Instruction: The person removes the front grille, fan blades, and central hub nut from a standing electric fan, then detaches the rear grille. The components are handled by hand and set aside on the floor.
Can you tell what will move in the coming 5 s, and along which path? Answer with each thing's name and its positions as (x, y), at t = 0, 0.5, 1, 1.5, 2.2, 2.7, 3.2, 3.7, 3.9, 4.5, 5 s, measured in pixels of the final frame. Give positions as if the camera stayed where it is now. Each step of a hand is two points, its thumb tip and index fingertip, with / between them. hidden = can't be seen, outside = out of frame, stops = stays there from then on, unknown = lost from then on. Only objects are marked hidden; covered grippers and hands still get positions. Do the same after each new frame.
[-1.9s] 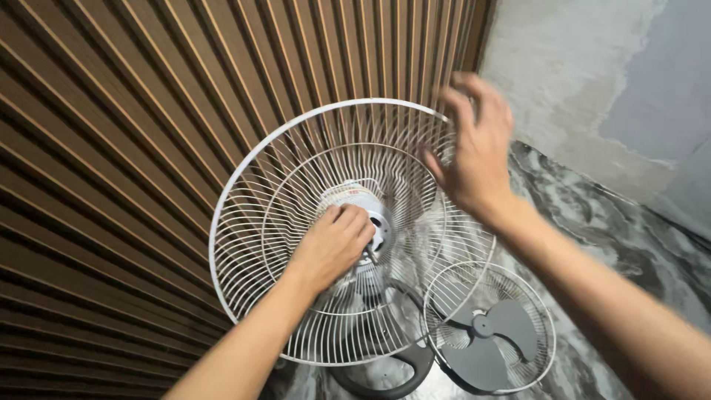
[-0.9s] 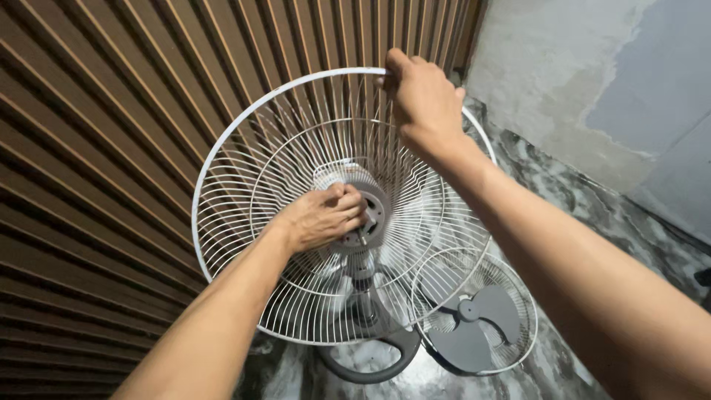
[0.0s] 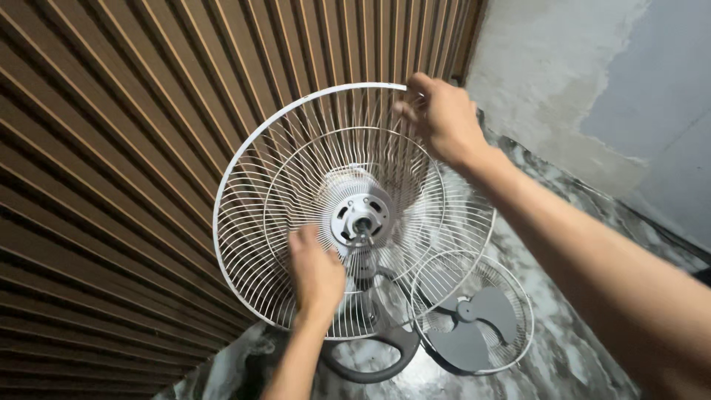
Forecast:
white plastic ring nut: (362, 224) (364, 226) (368, 235) (372, 239) (372, 238) (372, 237) (369, 235) (368, 238) (366, 238) (369, 235) (371, 235)
left hand: (333, 242)/(323, 223) (352, 201)/(365, 251) (395, 116)/(362, 63) (335, 134)/(346, 123) (336, 126)/(339, 128) (325, 127)/(333, 130) (324, 127)/(332, 128) (323, 128)/(330, 126) (325, 127)/(330, 126) stops
right hand: (396, 104)/(408, 86) (392, 223)/(379, 242) (378, 216)/(343, 248) (370, 222)/(349, 252) (366, 218)/(362, 240) (365, 219)/(360, 248) (361, 222)/(360, 246) (356, 229)/(366, 247) (352, 238)/(376, 256) (354, 254)/(378, 245) (359, 258)/(391, 231)

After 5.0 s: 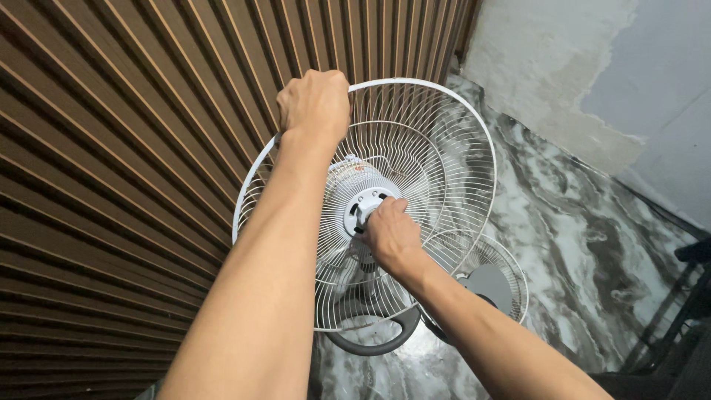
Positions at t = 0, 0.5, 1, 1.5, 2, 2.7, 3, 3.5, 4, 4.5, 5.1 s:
left hand: (333, 100)/(334, 100) (332, 98)/(335, 99) (334, 100)/(334, 100) (327, 97)/(332, 99) (327, 99)/(332, 100) (330, 99)/(331, 101) (329, 100)/(330, 101) (326, 99)/(329, 101) (327, 97)/(329, 97) (327, 99)/(329, 98) (308, 154)/(310, 101)
right hand: (360, 239)/(392, 212) (408, 204)/(388, 233) (380, 202)/(369, 236) (378, 202)/(374, 228) (374, 201)/(382, 215) (361, 207)/(370, 209) (358, 215)/(374, 206) (365, 220)/(365, 204) (379, 200)/(393, 212) (360, 206)/(366, 218) (360, 202)/(374, 208)

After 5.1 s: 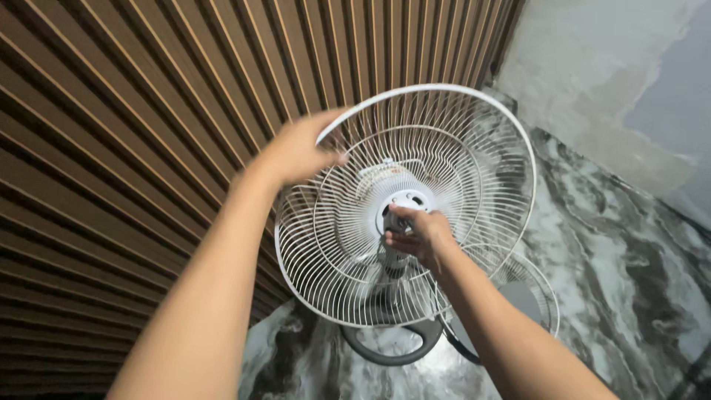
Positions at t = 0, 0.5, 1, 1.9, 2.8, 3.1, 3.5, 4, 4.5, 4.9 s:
left hand: (350, 160)/(354, 108) (325, 158)/(344, 109) (314, 161)/(345, 112) (314, 164)/(343, 115) (312, 166)/(342, 118) (315, 167)/(345, 120) (328, 165)/(343, 115) (336, 163)/(345, 114) (324, 161)/(346, 114) (321, 160)/(348, 113)
right hand: (394, 209)/(407, 216) (388, 214)/(409, 211) (405, 223)/(398, 205) (396, 210)/(414, 215) (391, 237)/(400, 205) (392, 231)/(387, 215) (406, 236)/(406, 204) (401, 210)/(407, 220) (388, 232)/(408, 207) (400, 232)/(384, 219)

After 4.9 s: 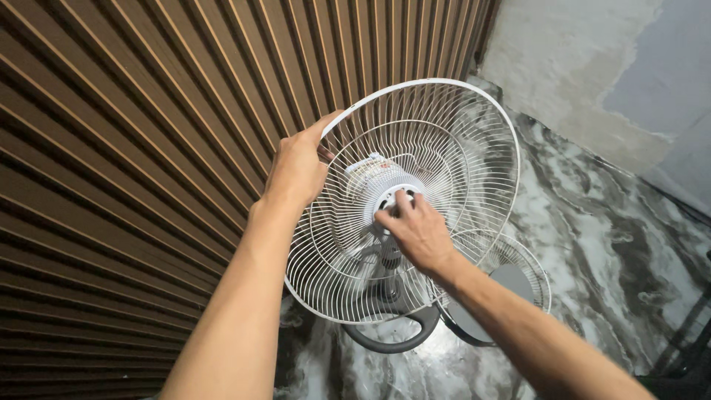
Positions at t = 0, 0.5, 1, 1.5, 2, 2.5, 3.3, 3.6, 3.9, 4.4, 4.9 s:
left hand: (315, 158)/(340, 109) (320, 155)/(342, 109) (318, 155)/(340, 107) (317, 157)/(342, 108) (317, 158)/(343, 107) (320, 155)/(344, 109) (333, 160)/(341, 112) (332, 161)/(342, 114) (334, 162)/(342, 115) (336, 161)/(342, 114) (339, 158)/(342, 110)
right hand: (396, 225)/(381, 213) (416, 206)/(427, 205) (399, 195)/(397, 206) (396, 195)/(411, 205) (388, 222)/(393, 196) (389, 233)/(411, 193) (401, 194)/(391, 204) (396, 192)/(391, 201) (385, 215)/(409, 204) (382, 218)/(407, 195) (387, 208)/(414, 201)

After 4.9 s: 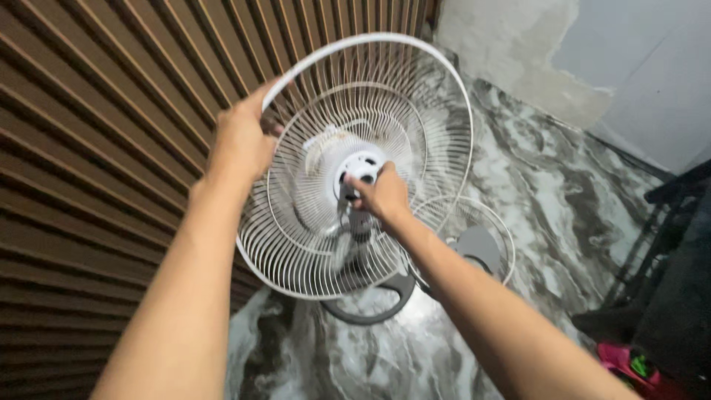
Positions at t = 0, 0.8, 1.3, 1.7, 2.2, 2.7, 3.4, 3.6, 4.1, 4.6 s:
white plastic ring nut: (363, 180) (357, 185) (354, 183) (353, 184) (354, 184) (366, 189) (385, 210) (398, 214) (418, 232) (444, 244)
left hand: (283, 132)/(279, 77) (274, 142)/(275, 81) (268, 143)/(272, 83) (275, 142)/(271, 83) (276, 145)/(271, 84) (279, 143)/(274, 86) (282, 144)/(274, 86) (279, 147)/(276, 86) (279, 145)/(277, 86) (259, 143)/(280, 84)
right hand: (346, 182)/(375, 172) (362, 173)/(374, 188) (350, 197)/(362, 168) (337, 202)/(359, 162) (345, 180)/(371, 185) (343, 207)/(377, 174) (366, 223)/(400, 192) (381, 222)/(405, 198) (430, 219)/(419, 211) (473, 228)/(441, 235)

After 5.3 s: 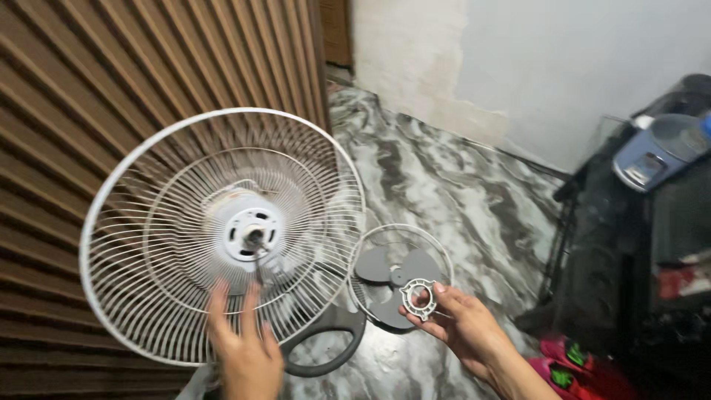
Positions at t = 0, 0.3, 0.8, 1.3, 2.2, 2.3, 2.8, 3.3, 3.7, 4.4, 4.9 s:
white plastic ring nut: (419, 298) (448, 292) (451, 271) (448, 268) (446, 284) (448, 291) (438, 302) (436, 305) (437, 310) hidden hidden
left hand: (265, 324)/(251, 284) (349, 337)/(359, 293) (434, 276)/(435, 265) (435, 270)/(436, 262) (391, 320)/(388, 308) (391, 326)/(388, 314) (409, 344)/(413, 333) (401, 357)/(408, 335) (402, 351)/(407, 334) (403, 341)/(408, 321) (399, 332)/(405, 303)
right hand: (439, 284)/(418, 298) (464, 280)/(449, 291) (467, 259)/(455, 271) (462, 262)/(454, 270) (450, 286)/(454, 287) (451, 292)/(455, 293) (443, 300)/(449, 295) (444, 301)/(443, 298) (441, 307)/(439, 304) (429, 291)/(427, 286) (413, 253)/(408, 246)

